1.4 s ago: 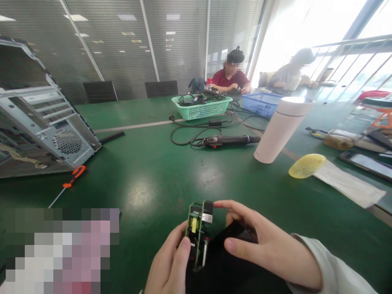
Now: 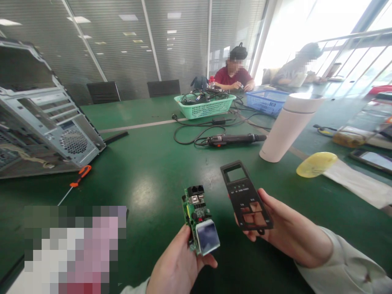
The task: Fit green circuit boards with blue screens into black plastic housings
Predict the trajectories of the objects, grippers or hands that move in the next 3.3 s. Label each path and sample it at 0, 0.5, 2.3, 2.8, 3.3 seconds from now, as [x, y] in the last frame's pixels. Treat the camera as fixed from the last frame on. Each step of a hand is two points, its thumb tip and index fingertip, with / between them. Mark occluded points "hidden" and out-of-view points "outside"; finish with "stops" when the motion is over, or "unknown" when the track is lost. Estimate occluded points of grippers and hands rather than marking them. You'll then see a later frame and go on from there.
green circuit board with blue screen: [200, 220] [196, 221] [191, 232] [199, 219] [207, 238]
black plastic housing: [246, 198] [237, 194] hidden [372, 230] [372, 230]
left hand: [192, 222]/[207, 218] [200, 229]/[196, 221] [178, 224]/[199, 217] [199, 232]/[196, 216] [217, 261]/[211, 237]
right hand: [255, 190]/[235, 208] [238, 206]/[244, 187] unknown

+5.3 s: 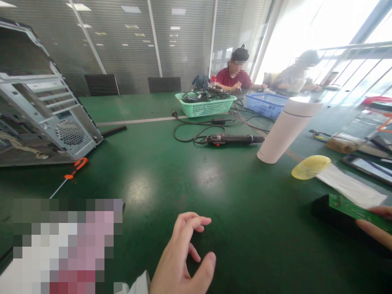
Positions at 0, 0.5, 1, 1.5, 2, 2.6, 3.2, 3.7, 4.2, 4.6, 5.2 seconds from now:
green circuit board with blue screen: hidden hidden [303, 203] [214, 211] [222, 223] [235, 185] [215, 217] [223, 221] [221, 230] [215, 245] [196, 240]
black plastic housing: [352, 222] [323, 218] [306, 216] [221, 213] [231, 222] [242, 186] [221, 220] [231, 228] [244, 242] [249, 252] [254, 248]
left hand: [206, 251]/[213, 224] [203, 251]/[210, 225] [202, 249]/[210, 224] [196, 238]/[189, 202] [197, 243]/[195, 203] [195, 238]/[201, 209] [195, 228]/[187, 202] [200, 233]/[202, 222] [205, 240]/[202, 245] [194, 235]/[207, 220] [186, 234]/[193, 227]

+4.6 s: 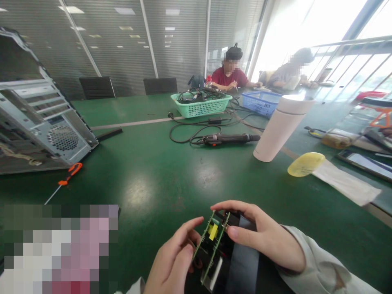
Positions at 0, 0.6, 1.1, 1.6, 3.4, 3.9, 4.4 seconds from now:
green circuit board with blue screen: [211, 247] [192, 243] [179, 218] [182, 221] [181, 217] [182, 217] hidden
black plastic housing: [240, 257] [243, 253] [232, 196] [236, 206] outside stops
left hand: [190, 238]/[203, 222] [182, 238]/[189, 230] [174, 227]/[187, 207] [187, 225]/[183, 207] [188, 222]/[190, 218] [187, 222]/[192, 218] unknown
right hand: [223, 230]/[211, 210] [232, 230]/[212, 203] [239, 186]/[233, 179] [229, 195]/[214, 208] unknown

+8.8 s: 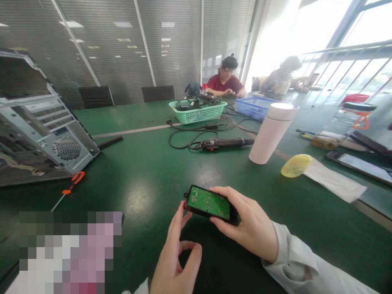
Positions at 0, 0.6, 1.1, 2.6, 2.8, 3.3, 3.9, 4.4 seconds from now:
green circuit board with blue screen: [209, 203] [221, 218] [222, 194] [211, 224] [209, 223] [209, 238] [184, 223] [182, 220]
black plastic housing: [211, 207] [221, 217] [222, 194] [225, 228] [227, 227] [232, 235] [229, 223] [235, 187]
left hand: [191, 240]/[181, 204] [198, 249]/[188, 206] [192, 240]/[201, 223] [189, 232]/[189, 220] [187, 235]/[188, 222] [206, 254]/[207, 232] [175, 220]/[181, 225] [170, 218]/[178, 219]
right hand: [214, 214]/[210, 193] [223, 197]/[217, 222] [229, 181]/[216, 198] [212, 241]/[211, 209] [215, 233]/[213, 207] [222, 257]/[213, 193] [223, 211]/[219, 193] [234, 182]/[228, 184]

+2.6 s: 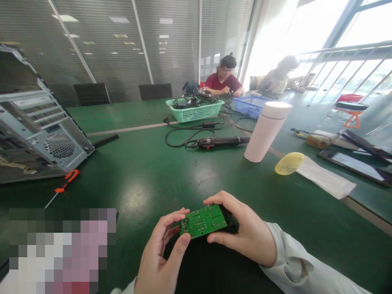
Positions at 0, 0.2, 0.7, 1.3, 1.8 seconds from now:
green circuit board with blue screen: [203, 221] [202, 220] [201, 234] [178, 220] [176, 218]
black plastic housing: [217, 225] [219, 224] [223, 231] [221, 220] [229, 184]
left hand: [182, 229]/[182, 218] [180, 232]/[181, 220] [198, 250]/[200, 229] [168, 218]/[175, 222] [163, 215]/[173, 217]
right hand: [204, 238]/[204, 206] [207, 229]/[206, 204] [212, 253]/[206, 191] [216, 208]/[213, 190] [228, 179]/[222, 182]

